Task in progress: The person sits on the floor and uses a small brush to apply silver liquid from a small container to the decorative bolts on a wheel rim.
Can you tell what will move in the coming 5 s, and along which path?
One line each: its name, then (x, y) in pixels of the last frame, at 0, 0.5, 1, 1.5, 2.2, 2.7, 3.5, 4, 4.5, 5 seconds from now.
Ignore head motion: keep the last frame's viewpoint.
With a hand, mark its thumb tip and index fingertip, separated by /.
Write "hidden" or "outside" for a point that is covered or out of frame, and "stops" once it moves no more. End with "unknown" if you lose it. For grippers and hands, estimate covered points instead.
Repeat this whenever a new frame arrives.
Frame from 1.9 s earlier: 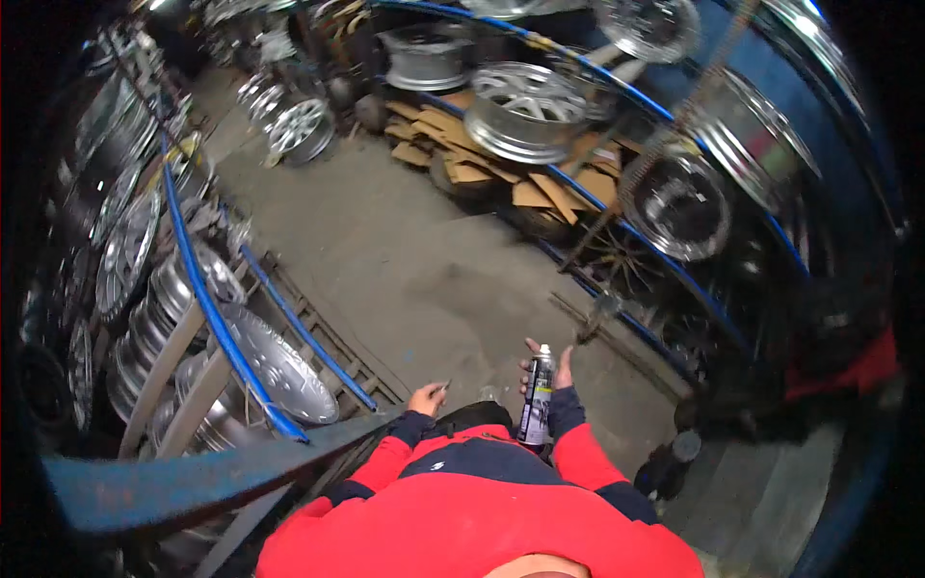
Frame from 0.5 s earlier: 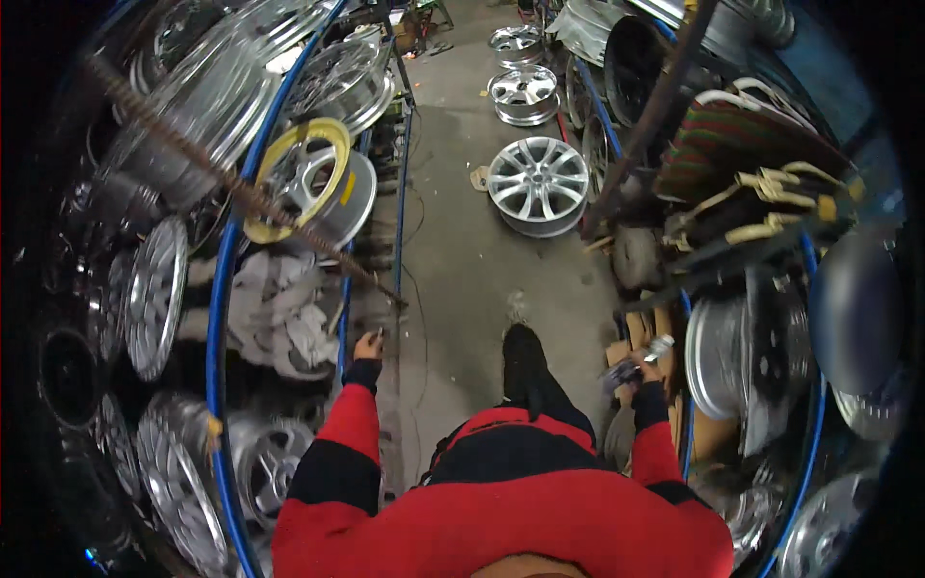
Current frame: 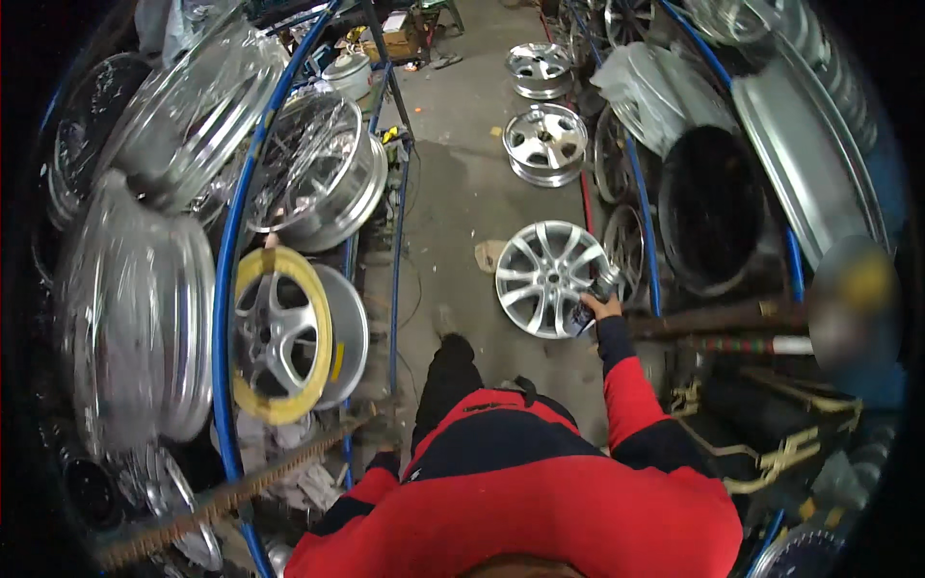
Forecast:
aerosol spray can with purple label: (594, 296) (560, 140) (526, 48) (457, 2) (381, 27) (322, 43) (298, 60) (312, 37) (315, 45) (299, 66)
small thin brush: (397, 318) (411, 177) (403, 96) (400, 40) (327, 59) (283, 89) hidden hidden (316, 92) (290, 94)
small red cap container: hidden hidden hidden hidden hidden hidden hidden hidden (318, 90) (293, 90)
left hand: (404, 442)/(402, 444) (416, 174)/(415, 175) (394, 145)/(393, 153) (401, 37)/(401, 42) (327, 57)/(327, 59) (283, 86)/(286, 88) (321, 93)/(322, 104) (327, 100)/(325, 104) (319, 89)/(314, 94) (297, 87)/(291, 91)
right hand: (582, 297)/(597, 287) (541, 258)/(553, 259) (511, 58)/(522, 58) (451, 5)/outside (388, 25)/(382, 27) (326, 42)/(321, 41) (295, 62)/(295, 61) (310, 39)/(312, 38) (308, 54)/(310, 57) (299, 66)/(297, 68)

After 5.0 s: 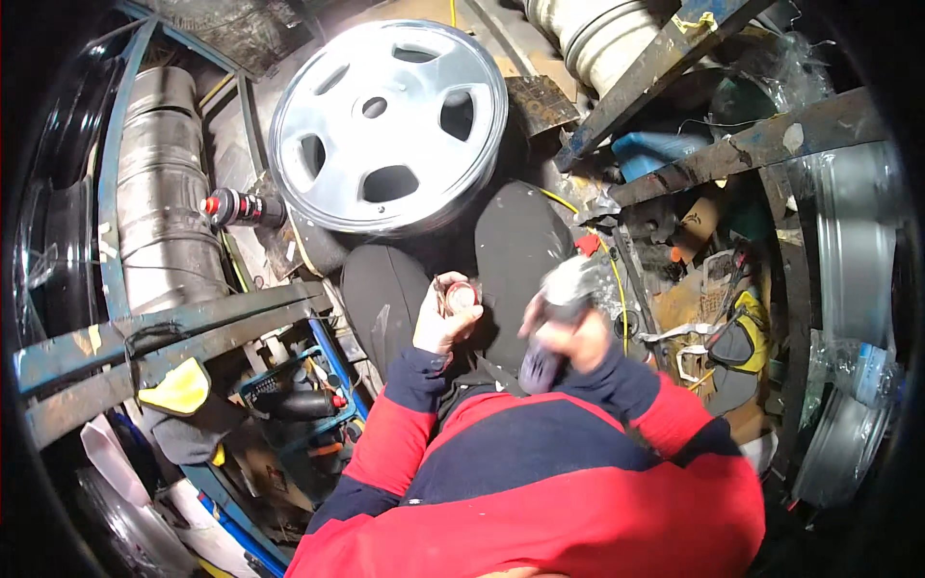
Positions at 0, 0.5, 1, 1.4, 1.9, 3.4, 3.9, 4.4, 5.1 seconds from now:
aerosol spray can with purple label: (556, 324) (583, 358) (737, 406) (749, 427) (752, 439) (681, 321) hidden hidden (639, 338)
small thin brush: (439, 298) (442, 295) (445, 291) (481, 300) (523, 261) (485, 310) hidden hidden (512, 325)
small red cap container: (461, 298) (477, 288) (460, 279) (493, 284) (547, 268) (481, 285) hidden hidden (503, 294)
left hand: (477, 311)/(459, 280) (499, 297)/(484, 268) (476, 280)/(473, 260) (506, 282)/(505, 266) (547, 249)/(562, 233) (466, 261)/(484, 264) (271, 167)/(243, 178) (233, 250)/(222, 262) (473, 271)/(505, 271)
right hand: (555, 327)/(552, 297) (640, 327)/(613, 288) (790, 463)/(820, 470) (827, 416)/(839, 422) (818, 454)/(840, 463) (706, 315)/(676, 289) (734, 397)/(728, 330) (668, 377)/(657, 314) (626, 377)/(610, 324)

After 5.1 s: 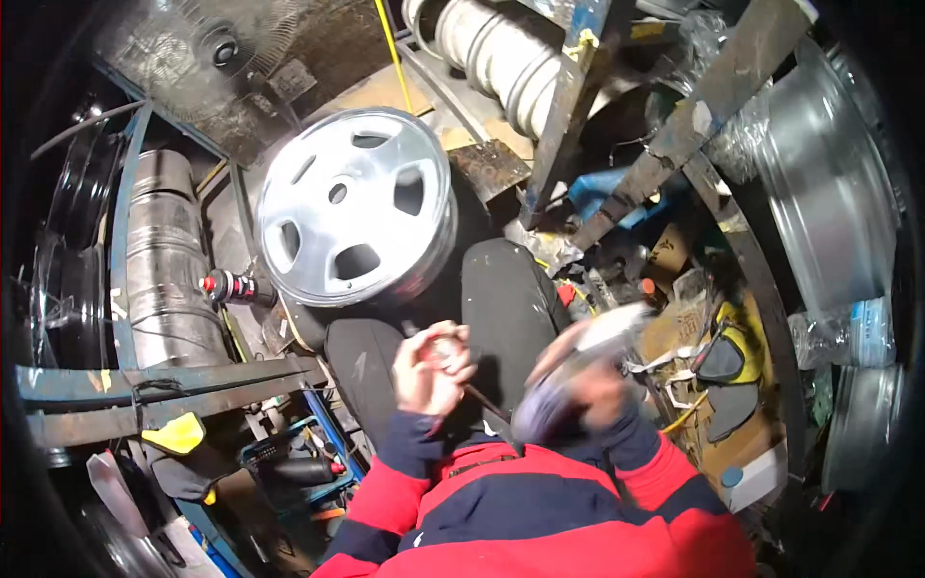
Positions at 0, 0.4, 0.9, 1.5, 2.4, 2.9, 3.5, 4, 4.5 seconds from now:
aerosol spray can with purple label: (578, 373) (655, 352) (594, 402) (617, 362) (615, 340) (613, 342) (611, 342) (610, 341) (679, 359)
small thin brush: (460, 379) (514, 366) (558, 358) (553, 355) (585, 338) (581, 327) (580, 324) (580, 324) (573, 336)
small red cap container: (448, 351) (499, 326) (563, 327) (564, 331) (598, 320) (594, 325) (593, 321) (592, 322) (584, 319)
left hand: (418, 333)/(447, 330) (474, 311)/(508, 311) (545, 307)/(569, 311) (543, 316)/(564, 312) (590, 304)/(602, 303) (588, 312)/(598, 308) (589, 315)/(599, 308) (586, 312)/(598, 307) (576, 307)/(587, 300)
right hand: (567, 412)/(548, 365) (656, 357)/(628, 343) (610, 374)/(585, 343) (603, 360)/(628, 310) (609, 356)/(613, 310) (610, 358)/(612, 310) (610, 360)/(611, 310) (610, 355)/(614, 306) (663, 355)/(648, 340)

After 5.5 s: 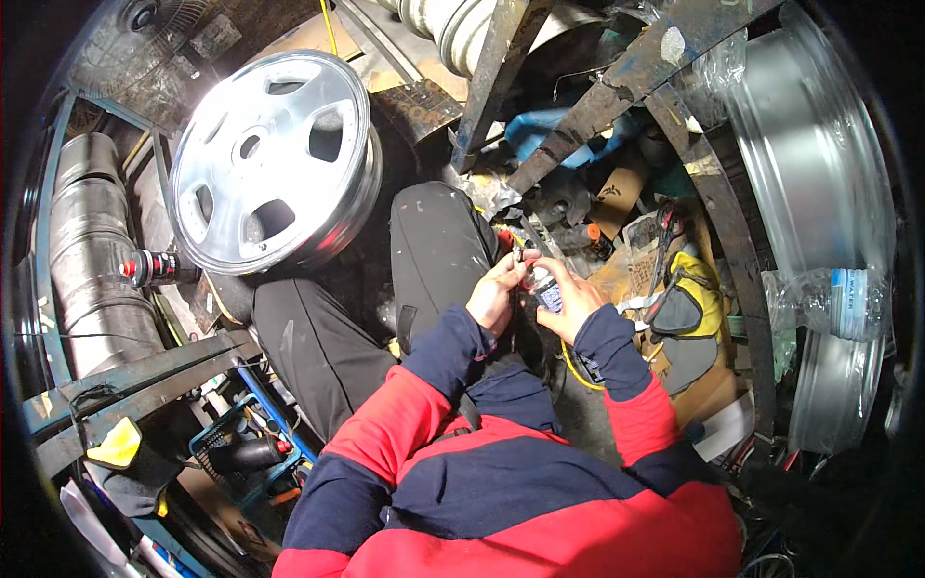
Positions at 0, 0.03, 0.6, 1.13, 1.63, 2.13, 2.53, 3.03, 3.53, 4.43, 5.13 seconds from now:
aerosol spray can with purple label: (548, 290) (548, 290) (581, 337) (612, 309) (551, 282) (548, 283) (549, 284) (580, 354) (636, 337) (650, 304) (592, 340)
right hand: (543, 311)/(544, 261) (543, 311)/(545, 261) (577, 280)/(579, 263) (585, 323)/(570, 283) (546, 300)/(547, 256) (545, 299)/(546, 257) (548, 299)/(548, 256) (569, 339)/(568, 308) (573, 378)/(555, 340) (662, 296)/(642, 291) (624, 304)/(607, 300)

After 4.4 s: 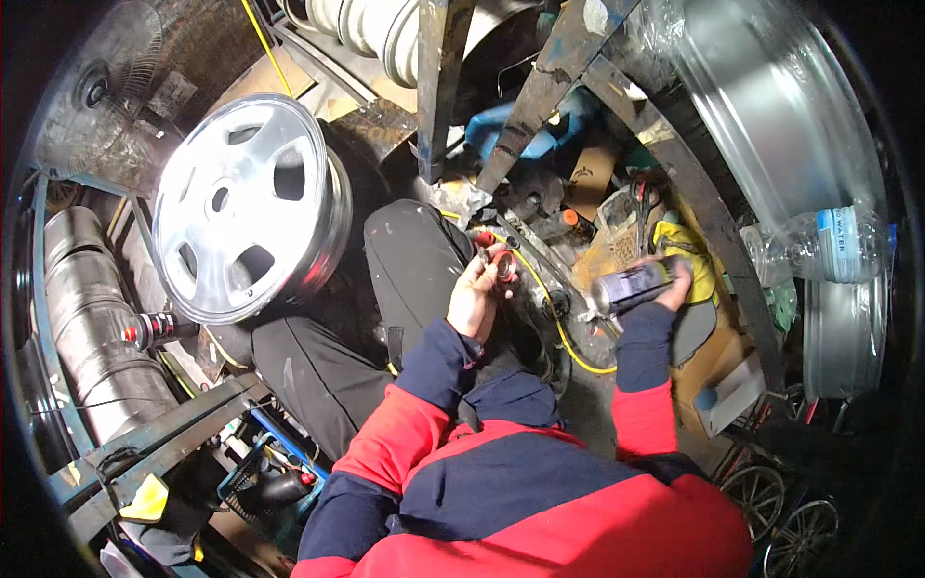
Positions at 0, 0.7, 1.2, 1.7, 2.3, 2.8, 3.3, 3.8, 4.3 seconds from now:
aerosol spray can with purple label: (639, 285) (587, 330) (558, 359) (543, 279) (543, 282) (544, 286) (583, 361) (575, 354) (541, 293)
small thin brush: (486, 275) (491, 272) (495, 274) (506, 274) stops
small red cap container: (504, 267) (505, 268) (510, 273) (520, 274) stops
left hand: (496, 266)/(504, 249) (501, 266)/(509, 252) (503, 267)/(512, 254) (515, 272)/(525, 259) stops
right hand: (649, 274)/(628, 272) (612, 289)/(595, 288) (539, 336)/(549, 286) (541, 297)/(528, 256) (544, 300)/(530, 258) (545, 301)/(534, 260) (566, 327)/(563, 318) (552, 327)/(552, 298) (535, 306)/(533, 265)

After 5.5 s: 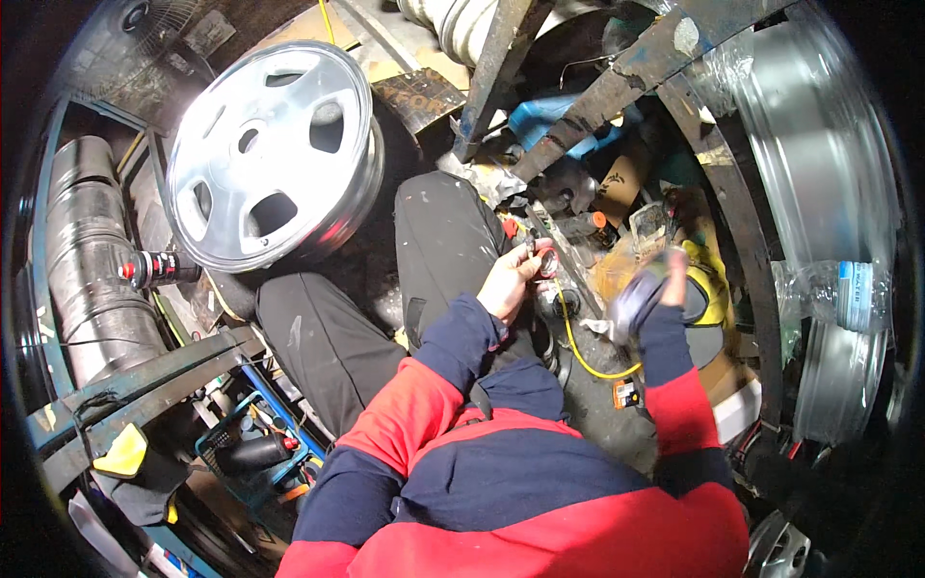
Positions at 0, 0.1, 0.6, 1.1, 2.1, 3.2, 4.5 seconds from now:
aerosol spray can with purple label: (642, 296) (611, 348) (566, 278) (568, 270) (648, 294) (564, 274) (576, 273)
small thin brush: (530, 257) (534, 258) (536, 260) (535, 260) (536, 260) (531, 261) (515, 286)
left hand: (541, 258)/(551, 245) (542, 257)/(553, 245) (542, 260)/(553, 246) (542, 258)/(554, 246) (543, 260)/(554, 245) (539, 257)/(550, 244) (512, 257)/(526, 237)
right hand: (639, 264)/(624, 256) (605, 293)/(600, 272) (563, 293)/(560, 250) (568, 282)/(570, 239) (622, 280)/(619, 255) (558, 288)/(560, 246) (559, 273)/(583, 249)

